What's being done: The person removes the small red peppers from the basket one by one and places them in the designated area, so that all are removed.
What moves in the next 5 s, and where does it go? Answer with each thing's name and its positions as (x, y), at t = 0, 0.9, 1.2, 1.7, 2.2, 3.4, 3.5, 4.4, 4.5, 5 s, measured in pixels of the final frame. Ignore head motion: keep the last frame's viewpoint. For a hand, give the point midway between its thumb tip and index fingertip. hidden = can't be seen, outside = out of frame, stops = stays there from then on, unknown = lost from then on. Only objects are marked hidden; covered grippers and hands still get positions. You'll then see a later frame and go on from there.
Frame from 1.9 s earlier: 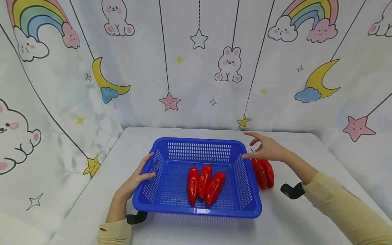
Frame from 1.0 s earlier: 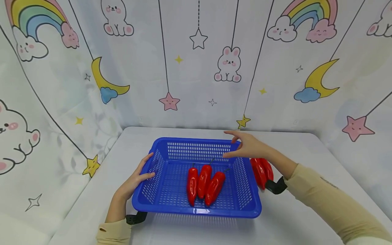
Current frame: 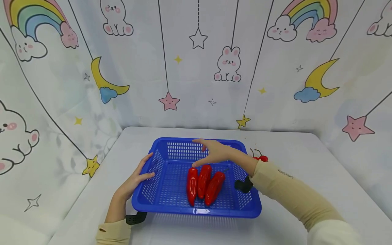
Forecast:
red pepper: (192, 186) (192, 186) (192, 186) (192, 186) (191, 189) (191, 177) (191, 175) (203, 163) (206, 162) (218, 159)
right hand: (194, 154) (185, 170) (184, 173) (182, 177) (180, 185) (185, 173) (185, 171) (197, 159) (200, 158) (213, 154)

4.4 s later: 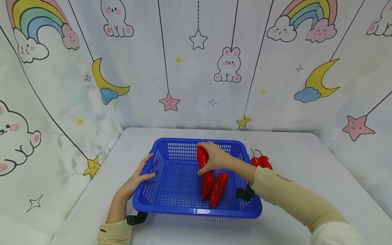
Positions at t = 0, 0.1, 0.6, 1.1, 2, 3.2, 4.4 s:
red pepper: (203, 163) (206, 163) (218, 160) (234, 160) (257, 157) (278, 160) (278, 170)
right hand: (198, 159) (200, 159) (213, 154) (227, 153) (252, 150) (274, 154) (274, 165)

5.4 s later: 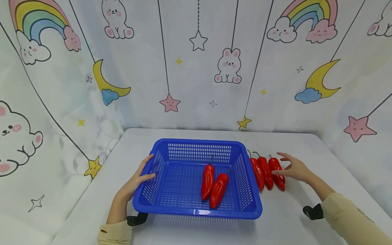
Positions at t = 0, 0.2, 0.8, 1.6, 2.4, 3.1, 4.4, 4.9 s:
right hand: (277, 164) (278, 162) (270, 153) (252, 148) (226, 148) (206, 154) (198, 175) (196, 180)

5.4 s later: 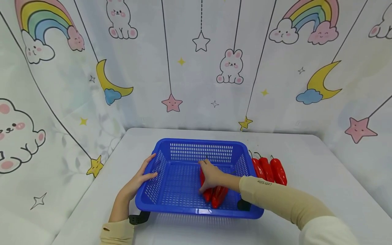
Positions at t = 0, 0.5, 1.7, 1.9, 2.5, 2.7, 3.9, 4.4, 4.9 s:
red pepper: (205, 184) (205, 173) (227, 158) (233, 158) (252, 158) (257, 159) (290, 161) (294, 164) (294, 169)
right hand: (199, 177) (199, 168) (222, 153) (228, 152) (247, 152) (253, 152) (286, 155) (290, 157) (289, 164)

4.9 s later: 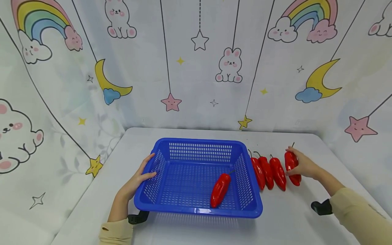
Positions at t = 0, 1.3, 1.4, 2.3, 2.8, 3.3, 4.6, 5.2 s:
right hand: (289, 163) (286, 166) (287, 165) (282, 152) (273, 148) (259, 149) (225, 161) (217, 172)

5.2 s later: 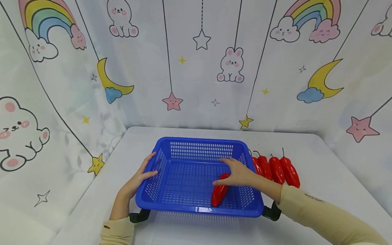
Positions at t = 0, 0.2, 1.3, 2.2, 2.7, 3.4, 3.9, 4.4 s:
red pepper: (220, 191) (220, 191) (224, 190) (228, 185) (233, 176) (241, 162) (255, 158) (270, 156)
right hand: (218, 172) (218, 175) (217, 185) (220, 179) (226, 170) (236, 155) (250, 151) (266, 149)

